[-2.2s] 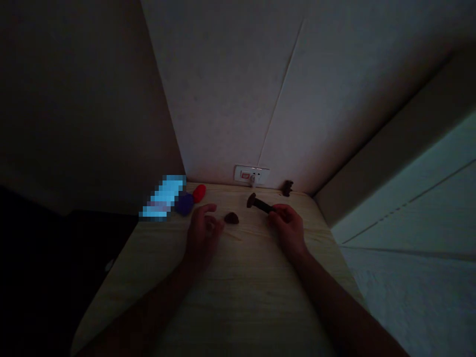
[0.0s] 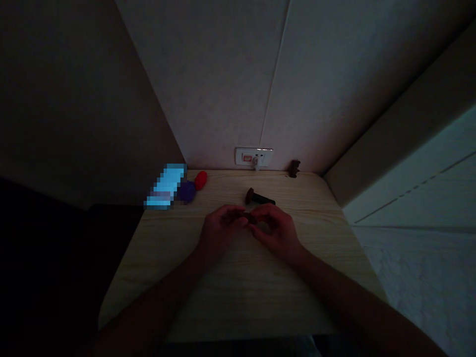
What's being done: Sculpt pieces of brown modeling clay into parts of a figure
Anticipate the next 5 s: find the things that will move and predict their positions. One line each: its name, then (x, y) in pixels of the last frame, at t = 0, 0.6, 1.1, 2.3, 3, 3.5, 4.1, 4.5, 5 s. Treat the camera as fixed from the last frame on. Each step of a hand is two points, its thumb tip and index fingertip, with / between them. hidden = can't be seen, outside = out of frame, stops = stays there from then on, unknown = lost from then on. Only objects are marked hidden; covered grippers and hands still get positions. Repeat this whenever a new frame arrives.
left hand: (247, 219)/(243, 211) (248, 221)/(247, 217) (247, 218)/(246, 219) (249, 220)/(250, 218) (251, 225)/(250, 212) (246, 219)/(245, 216) (250, 219)/(246, 218) (248, 218)/(248, 224) (246, 215)/(246, 213)
right hand: (250, 226)/(252, 218) (250, 225)/(251, 219) (250, 223)/(251, 219) (249, 226)/(248, 212) (254, 225)/(251, 213) (247, 229)/(249, 218) (252, 227)/(250, 221) (251, 225)/(254, 219) (250, 230)/(253, 203)

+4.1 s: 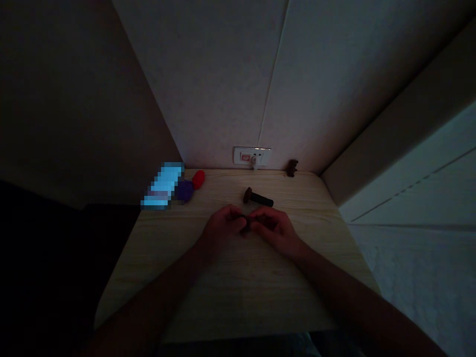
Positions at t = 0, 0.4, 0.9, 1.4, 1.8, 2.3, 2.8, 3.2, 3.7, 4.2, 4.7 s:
left hand: (248, 219)/(244, 218) (246, 218)/(246, 224) (245, 215)/(244, 212) (242, 214)/(241, 212) (250, 228)/(244, 215) (243, 217)/(245, 217) (244, 222)/(239, 214) (248, 225)/(239, 213) (241, 218)/(239, 214) (240, 218)/(237, 211) (244, 221)/(239, 216)
right hand: (250, 226)/(248, 220) (250, 225)/(252, 219) (248, 230)/(251, 203) (250, 224)/(243, 212) (247, 231)/(246, 219) (250, 222)/(252, 213) (243, 234)/(243, 217) (247, 228)/(244, 216) (249, 224)/(244, 217) (245, 231)/(244, 216) (249, 222)/(253, 212)

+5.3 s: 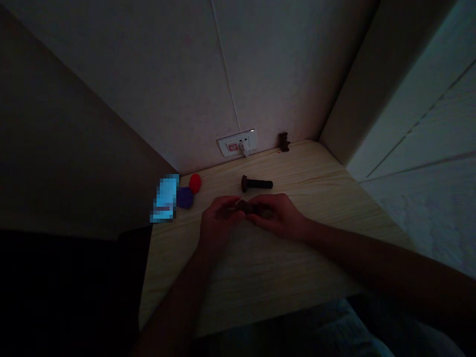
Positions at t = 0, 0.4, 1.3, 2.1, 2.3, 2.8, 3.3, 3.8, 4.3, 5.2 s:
right hand: (247, 218)/(245, 211) (247, 214)/(247, 208) (245, 220)/(244, 202) (247, 216)/(243, 208) (250, 213)/(247, 207) (248, 218)/(240, 206) (248, 211)/(244, 198) (248, 210)/(245, 201) (251, 203)/(251, 196) (247, 215)/(246, 216)

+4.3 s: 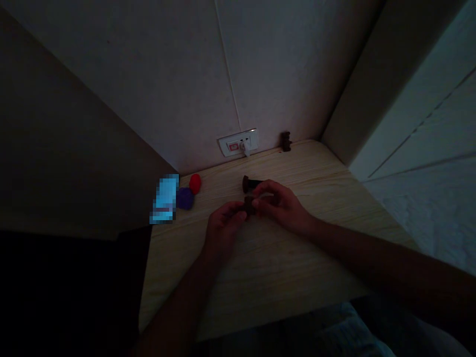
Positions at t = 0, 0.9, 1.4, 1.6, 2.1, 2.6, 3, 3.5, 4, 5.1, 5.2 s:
left hand: (247, 212)/(244, 204) (249, 215)/(245, 201) (243, 210)/(245, 206) (247, 215)/(245, 210) (249, 216)/(246, 214) (248, 212)/(246, 203) (248, 214)/(247, 208) (246, 211)/(244, 201) (248, 214)/(245, 207) (250, 216)/(249, 204) (252, 215)/(250, 206)
right hand: (253, 204)/(253, 197) (249, 217)/(247, 217) (250, 222)/(252, 220) (249, 228)/(257, 222) (249, 226)/(261, 225) (251, 215)/(256, 221) (248, 216)/(253, 221) (250, 219)/(246, 206) (250, 214)/(250, 211) (248, 217)/(248, 208) (249, 218)/(249, 211)

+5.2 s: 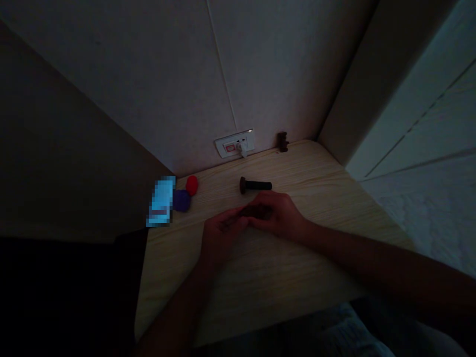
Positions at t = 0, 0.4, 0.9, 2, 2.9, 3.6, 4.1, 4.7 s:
left hand: (249, 218)/(247, 208) (240, 211)/(243, 209) (246, 218)/(240, 208) (243, 213)/(239, 211) (243, 212)/(244, 212) (246, 216)/(244, 210) stops
right hand: (246, 220)/(247, 213) (246, 229)/(242, 211) (248, 225)/(245, 214) (247, 222)/(243, 199) (248, 220)/(246, 211) (247, 216)/(244, 210) stops

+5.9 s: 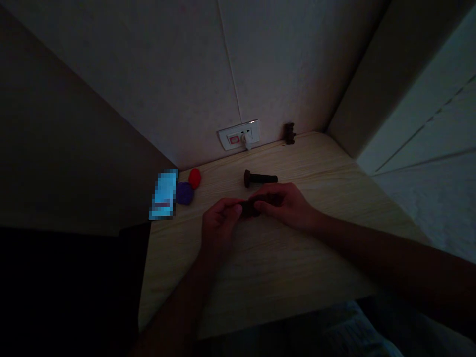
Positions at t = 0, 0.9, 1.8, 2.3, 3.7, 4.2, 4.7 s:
left hand: (242, 205)/(243, 202) (252, 209)/(246, 205) stops
right hand: (254, 206)/(251, 202) (251, 213)/(249, 205) (252, 215)/(241, 203) (249, 212)/(250, 206) (250, 217)/(247, 196) (249, 217)/(246, 206) (250, 213)/(252, 214)

